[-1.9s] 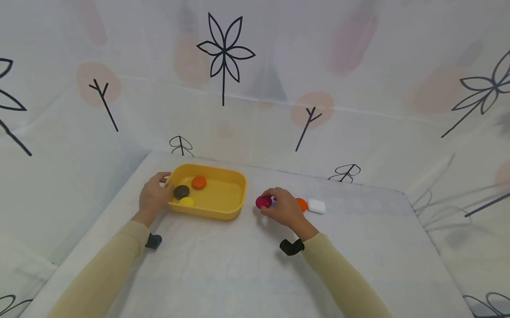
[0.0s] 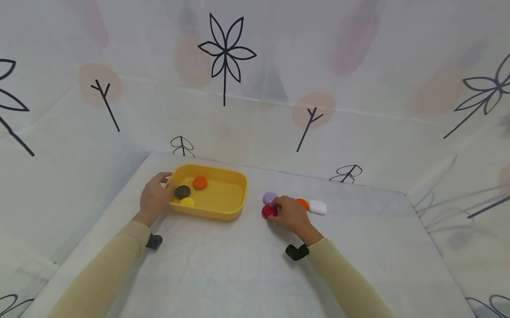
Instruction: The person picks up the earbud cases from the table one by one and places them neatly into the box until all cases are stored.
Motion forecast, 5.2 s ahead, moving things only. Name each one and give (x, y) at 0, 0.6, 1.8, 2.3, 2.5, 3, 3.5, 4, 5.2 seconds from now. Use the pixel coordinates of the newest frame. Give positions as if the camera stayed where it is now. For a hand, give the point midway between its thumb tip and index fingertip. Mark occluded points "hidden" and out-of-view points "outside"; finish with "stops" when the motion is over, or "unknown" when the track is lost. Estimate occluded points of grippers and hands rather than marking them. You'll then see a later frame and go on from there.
right hand: (277, 215) (274, 209) (240, 196) (227, 195) (221, 195) (207, 195) (196, 200) stops

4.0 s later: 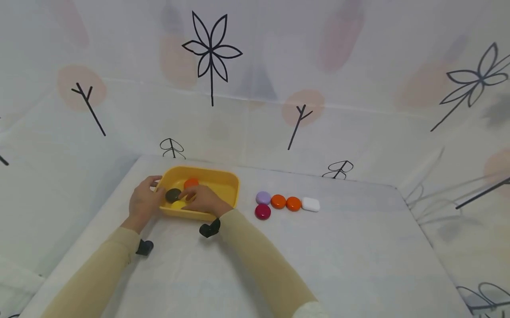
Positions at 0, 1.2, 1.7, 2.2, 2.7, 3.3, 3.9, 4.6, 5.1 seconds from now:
yellow round earbud case: (178, 206) (179, 206) (181, 205) (183, 201) (182, 198) (190, 195) (201, 191) (214, 188) (228, 187)
right hand: (186, 205) (186, 205) (188, 206) (188, 202) (188, 200) (196, 197) (206, 192) (220, 190) (235, 189)

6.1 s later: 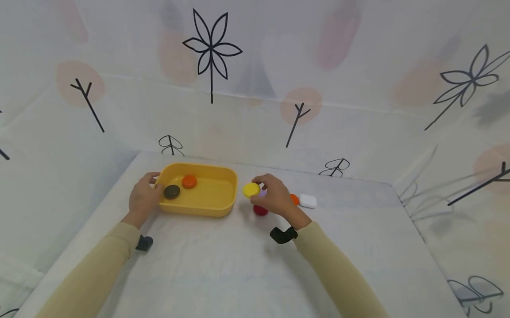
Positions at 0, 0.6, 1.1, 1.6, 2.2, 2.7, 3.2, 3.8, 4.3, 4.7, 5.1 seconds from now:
yellow round earbud case: (251, 190) (263, 195) (271, 200) (277, 207) (275, 209) stops
right hand: (258, 191) (271, 196) (279, 202) (285, 207) (284, 210) (284, 211) (284, 213) (284, 210) (273, 200) (261, 193) (251, 189)

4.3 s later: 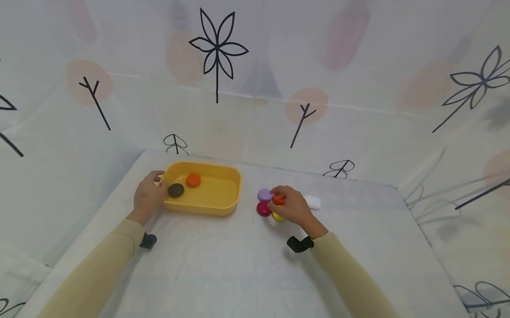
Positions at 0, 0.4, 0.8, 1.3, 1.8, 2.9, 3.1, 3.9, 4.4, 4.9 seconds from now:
right hand: (277, 200) (265, 194) (255, 190) (239, 183) (222, 181) (201, 179) (199, 179) stops

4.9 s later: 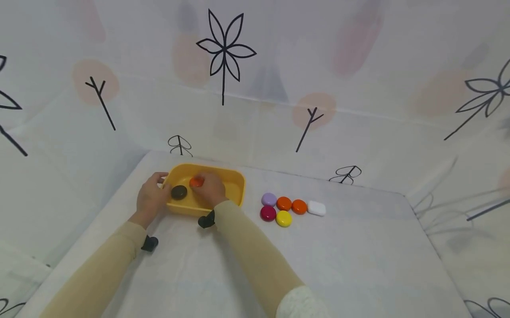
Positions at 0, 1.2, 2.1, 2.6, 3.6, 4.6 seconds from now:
orange round earbud case: (196, 182) (197, 181) (194, 176) (199, 175) (212, 180) (237, 189)
right hand: (200, 183) (200, 182) (198, 177) (202, 176) (216, 180) (243, 189)

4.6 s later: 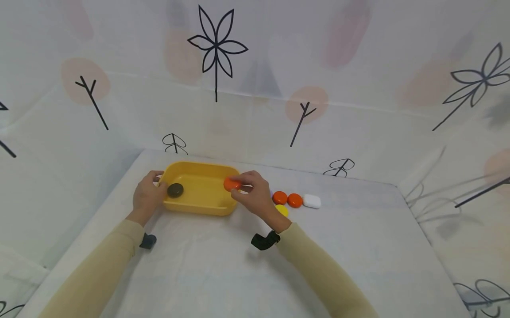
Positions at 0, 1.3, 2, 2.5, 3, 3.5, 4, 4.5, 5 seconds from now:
orange round earbud case: (233, 185) (277, 199) (295, 208) (297, 212) (296, 214) (296, 214) (295, 214) stops
right hand: (239, 185) (284, 201) (301, 211) (302, 214) (301, 216) (301, 216) (303, 217) (303, 215) (300, 207)

